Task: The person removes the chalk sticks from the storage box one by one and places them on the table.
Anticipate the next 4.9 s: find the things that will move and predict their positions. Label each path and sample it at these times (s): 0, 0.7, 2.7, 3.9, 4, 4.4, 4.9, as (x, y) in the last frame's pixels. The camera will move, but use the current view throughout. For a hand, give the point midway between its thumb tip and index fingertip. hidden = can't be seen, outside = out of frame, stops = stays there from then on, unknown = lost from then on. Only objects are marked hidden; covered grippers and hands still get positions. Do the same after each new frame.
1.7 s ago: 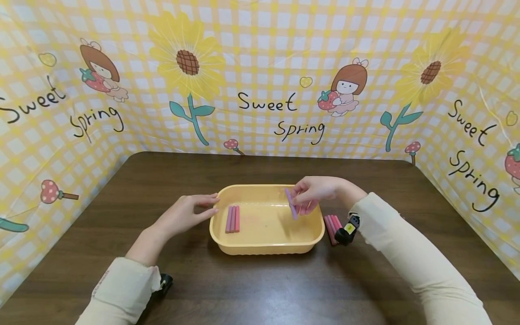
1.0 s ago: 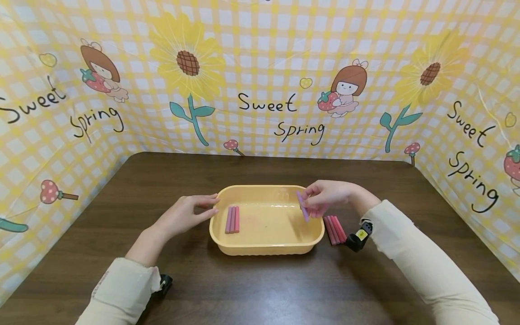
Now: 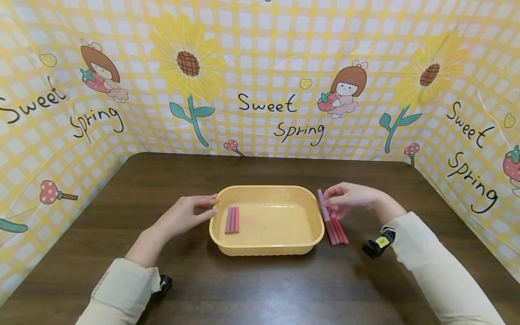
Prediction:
light purple chalk stick: (323, 205) (339, 212) (344, 228) (344, 228) (344, 228) (344, 228) hidden
right hand: (314, 206) (330, 212) (332, 214) (286, 195) (280, 196) (265, 197) (252, 201)

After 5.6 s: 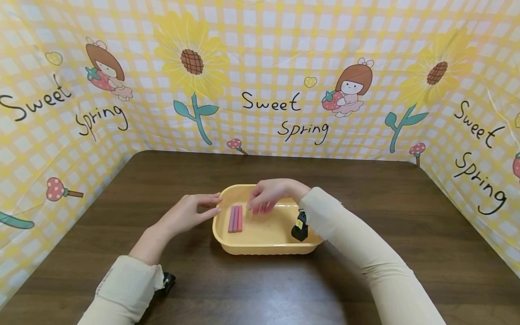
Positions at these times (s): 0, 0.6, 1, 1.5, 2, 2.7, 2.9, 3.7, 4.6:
bright pink chalk stick: (241, 218) (241, 218) (241, 218) (240, 219) (241, 218) (247, 215) (250, 212) (261, 205) (278, 199)
right hand: (242, 208) (236, 215) (234, 217) (233, 217) (234, 218) (240, 214) (243, 212) (253, 204) (270, 199)

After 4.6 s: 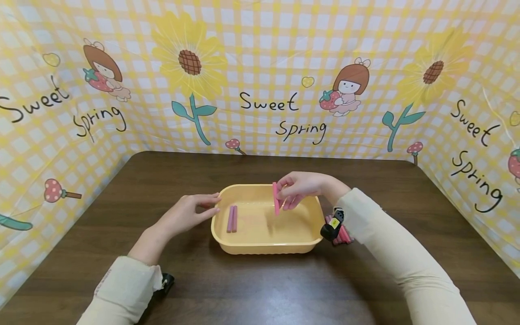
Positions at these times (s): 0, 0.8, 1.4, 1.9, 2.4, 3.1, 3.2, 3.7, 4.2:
bright pink chalk stick: (276, 199) (293, 199) (303, 202) (312, 202) (324, 204) (337, 207) (338, 207) (346, 213) (349, 220)
right hand: (269, 198) (284, 200) (293, 201) (303, 201) (314, 202) (326, 206) (328, 207) (336, 210) (338, 218)

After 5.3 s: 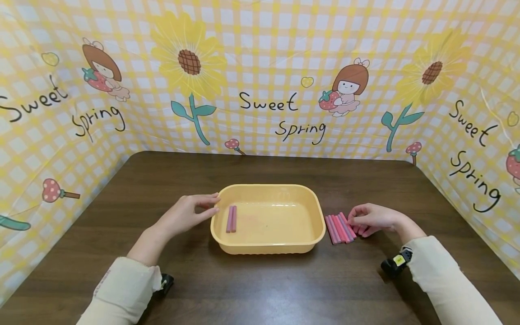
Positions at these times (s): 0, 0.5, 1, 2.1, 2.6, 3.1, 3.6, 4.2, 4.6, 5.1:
right hand: (338, 222) (331, 206) (309, 194) (255, 198) (239, 205) (233, 212) (229, 217) stops

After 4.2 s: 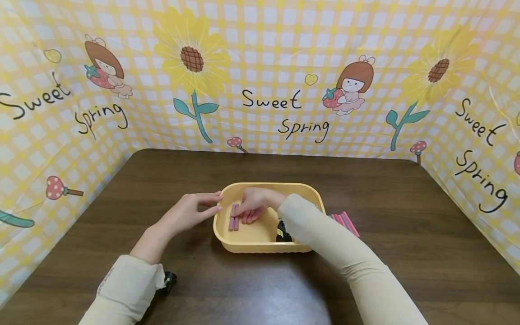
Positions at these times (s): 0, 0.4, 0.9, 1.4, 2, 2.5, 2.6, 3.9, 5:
mauve pink chalk stick: (236, 217) (237, 217) (239, 216) (245, 212) (255, 203) (263, 202) (265, 202) (291, 200) (331, 201)
right hand: (229, 216) (230, 216) (232, 216) (235, 209) (245, 200) (253, 200) (255, 200) (280, 198) (319, 199)

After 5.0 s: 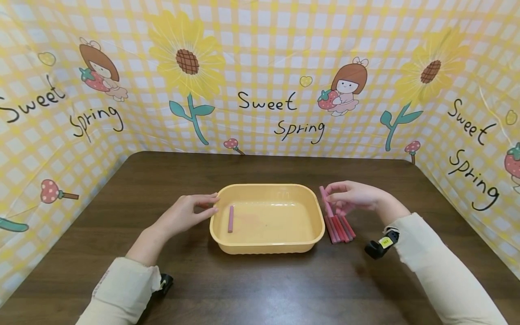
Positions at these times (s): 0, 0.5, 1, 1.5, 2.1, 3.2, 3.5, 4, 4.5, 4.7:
mauve pink chalk stick: (327, 201) (343, 206) (351, 217) (351, 223) stops
right hand: (315, 199) (332, 204) (340, 215) (341, 219) (326, 196) (268, 196) (254, 199) (237, 204) (228, 213) (226, 216)

